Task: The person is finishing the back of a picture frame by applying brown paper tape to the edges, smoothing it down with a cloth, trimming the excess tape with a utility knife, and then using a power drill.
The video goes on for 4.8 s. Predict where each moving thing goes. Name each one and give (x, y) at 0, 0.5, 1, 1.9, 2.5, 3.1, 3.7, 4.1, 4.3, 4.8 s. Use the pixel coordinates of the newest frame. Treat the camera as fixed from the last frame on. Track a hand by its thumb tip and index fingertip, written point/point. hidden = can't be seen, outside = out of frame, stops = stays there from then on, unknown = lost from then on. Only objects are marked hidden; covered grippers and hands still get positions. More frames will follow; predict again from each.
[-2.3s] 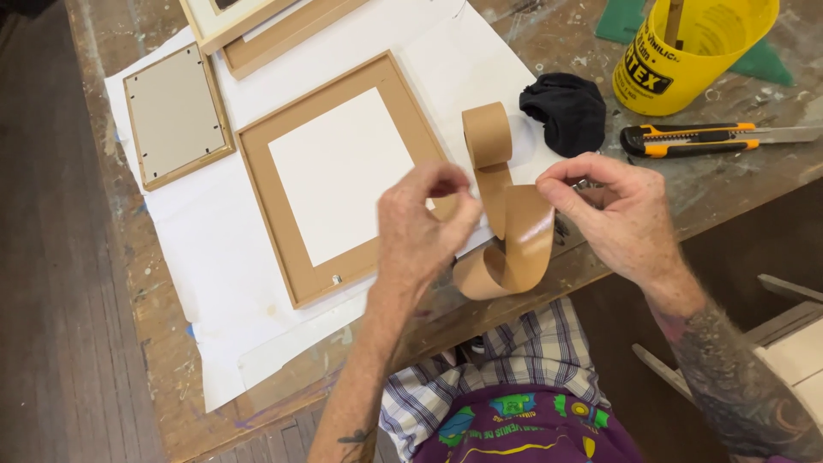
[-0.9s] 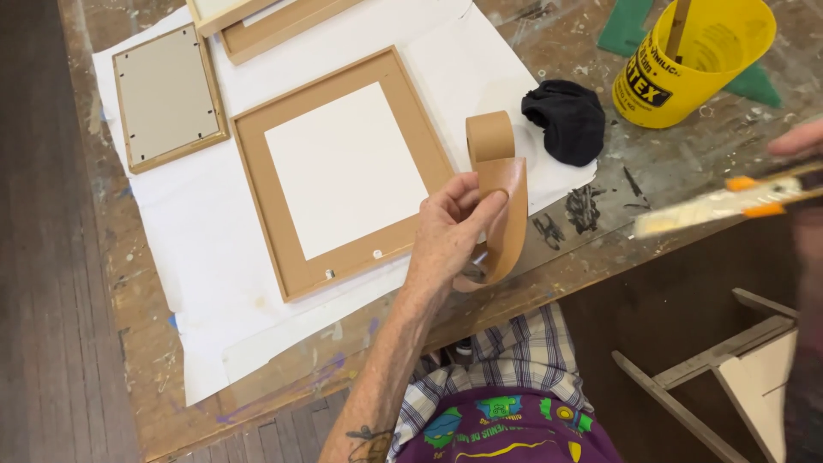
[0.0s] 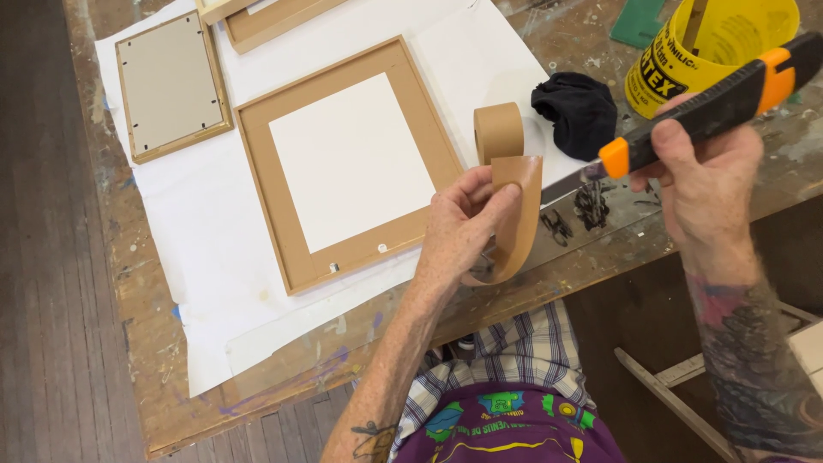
roll of brown paper tape: (499, 130) (499, 130) (499, 130) (499, 130) (499, 130) (487, 137) (466, 73) (478, 66) stops
strip of brown paper tape: (518, 229) (525, 234) (521, 236) (527, 239) (427, 86) (391, 292) (390, 281) (434, 275) (425, 294) (463, 288)
black and orange utility knife: (707, 109) (674, 102) (681, 108) (806, 121) (714, 160) (640, 194) stops
left hand: (516, 192)/(509, 171) (531, 198)/(529, 174) (534, 199)/(535, 179) (538, 199)/(550, 184) (418, 75)/(440, 61) (382, 258)/(406, 226) (386, 242)/(351, 226) (409, 246)/(388, 226) (401, 230)/(413, 212) (359, 227)/(366, 219)
right hand: (659, 123)/(662, 113) (641, 112)/(638, 98) (652, 114)/(646, 100) outside/(806, 82) (708, 179)/(697, 136) (504, 132)/(484, 103) (451, 84)/(443, 61) (427, 220)/(416, 202) (419, 249)/(413, 227) (483, 303)/(483, 285)

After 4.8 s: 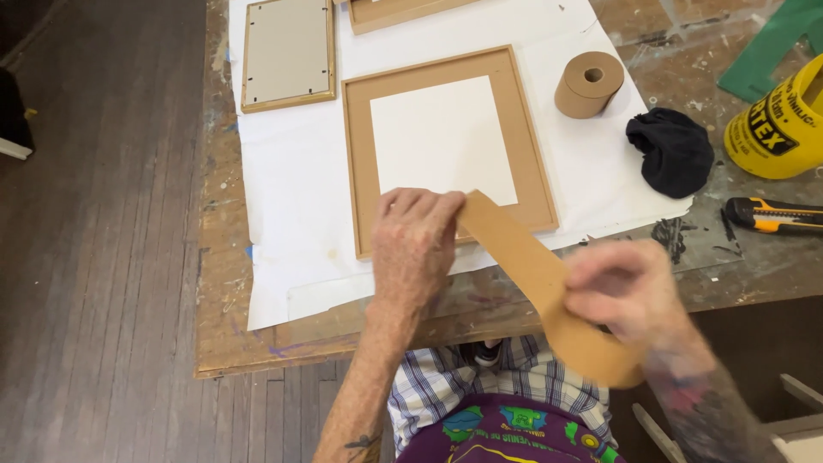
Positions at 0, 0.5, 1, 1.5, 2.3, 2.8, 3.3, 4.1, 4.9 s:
strip of brown paper tape: (547, 286) (499, 292) (525, 364) (535, 277) (459, 344) (467, 281) (461, 276) stops
black foam brush with wooden handle: (813, 87) (813, 87) (813, 87) (813, 87) (813, 87) (813, 87) (813, 87) outside outside
left hand: (451, 209)/(462, 203) (411, 348)/(407, 346) (498, 264)/(510, 255) (469, 261)/(469, 248) (361, 299)/(363, 287) (353, 308)/(349, 284) (733, 157)/(733, 95) (807, 171)/(814, 58) outside/(798, 41)
right hand: (564, 303)/(570, 286) (589, 232)/(578, 223) (508, 301)/(497, 289) (571, 312)/(579, 297) (566, 373)/(535, 310) (549, 298)/(544, 287) (665, 258)/(657, 246) outside outside

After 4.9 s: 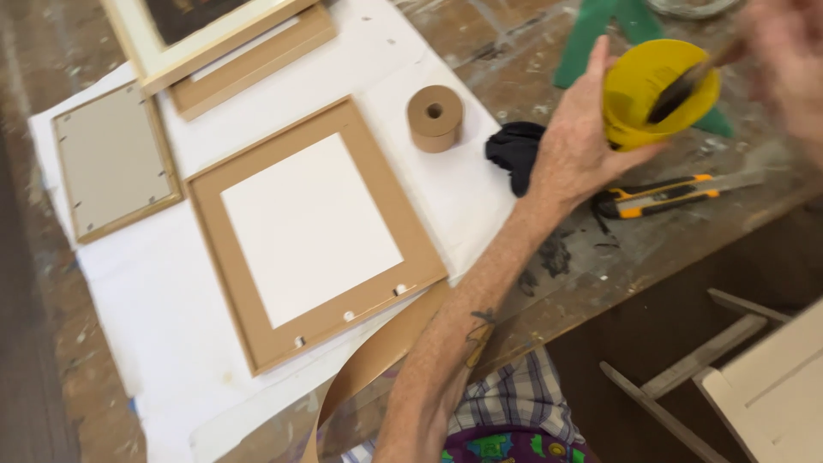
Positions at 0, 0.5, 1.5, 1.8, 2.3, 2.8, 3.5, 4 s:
strip of brown paper tape: (377, 354) (385, 354) (403, 356) (386, 361) (363, 380) (401, 357) (372, 376) (405, 354)
black foam brush with wooden handle: (697, 77) (579, 193) (371, 397) (346, 416) (365, 411) (511, 325) (397, 386) (556, 312)
left hand: (666, 143)/(601, 43) (490, 209)/(464, 155) (315, 419)/(305, 418) (308, 428)/(305, 422) (309, 429)/(303, 421) (314, 426)/(309, 417) (307, 428)/(303, 426) (319, 427)/(317, 418)

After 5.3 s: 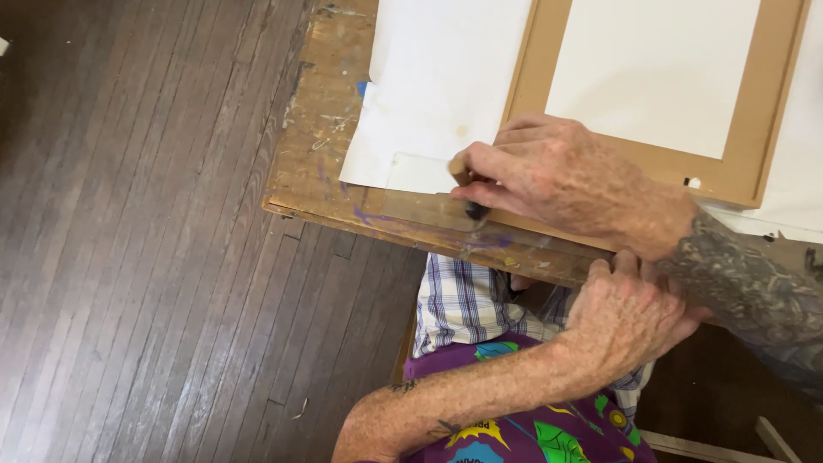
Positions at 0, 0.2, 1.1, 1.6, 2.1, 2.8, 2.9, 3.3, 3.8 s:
strip of brown paper tape: (579, 238) (590, 231) (516, 210) (582, 235) (611, 234) (606, 231) (609, 230) (600, 230) (632, 239)
black foam brush with wooden handle: (468, 189) (563, 176) (560, 206) (470, 184) outside outside outside outside outside
left hand: (708, 312)/(647, 305) (706, 314)/(667, 246) (694, 312)/(656, 292) (697, 307)/(660, 297) (692, 304)/(654, 275) (667, 297)/(655, 274) (667, 295)/(654, 269) (659, 275)/(642, 251) (674, 284)/(681, 242)
right hand: (469, 198)/(475, 177) (546, 200)/(554, 181) (570, 224)/(572, 207) (464, 193)/(470, 166) outside outside outside unknown

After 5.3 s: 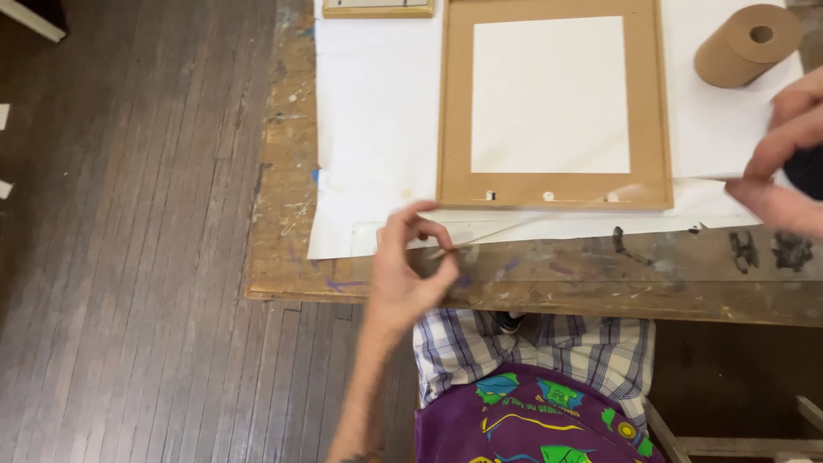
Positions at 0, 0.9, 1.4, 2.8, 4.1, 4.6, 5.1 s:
strip of brown paper tape: (579, 206) (562, 174) (559, 179) stops
left hand: (452, 253)/(441, 204) (457, 175)/(446, 134) (456, 178)/(450, 134) (457, 179)/(454, 139) (452, 183)/(455, 139) (451, 190)/(452, 137) (447, 196)/(445, 146)

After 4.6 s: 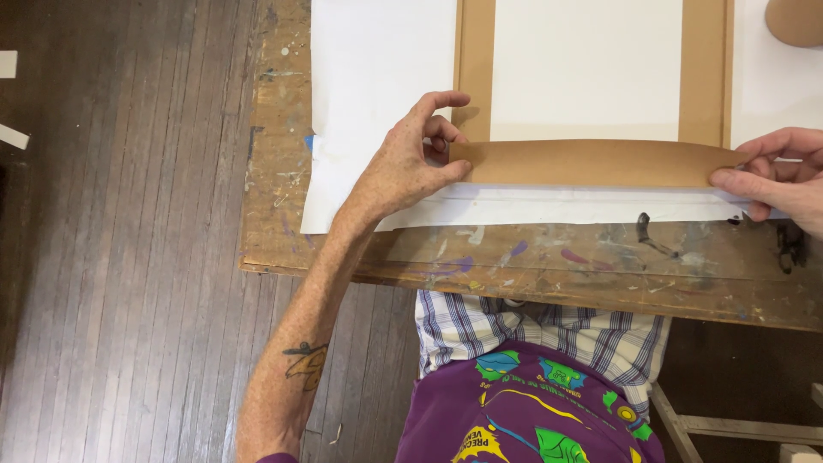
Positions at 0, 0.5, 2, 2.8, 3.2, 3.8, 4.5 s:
left hand: (464, 167)/(468, 105) (458, 174)/(459, 116) (494, 189)/(501, 176) (463, 182)/(460, 169) (451, 86)/(440, 72) (429, 90)/(436, 62) (463, 223)/(458, 180)
right hand: (721, 181)/(736, 158) (719, 179)/(736, 158) (593, 234)/(590, 207) (773, 177)/(765, 134) (756, 62)/(756, 48) (771, 58)/(762, 49) (474, 233)/(465, 180)

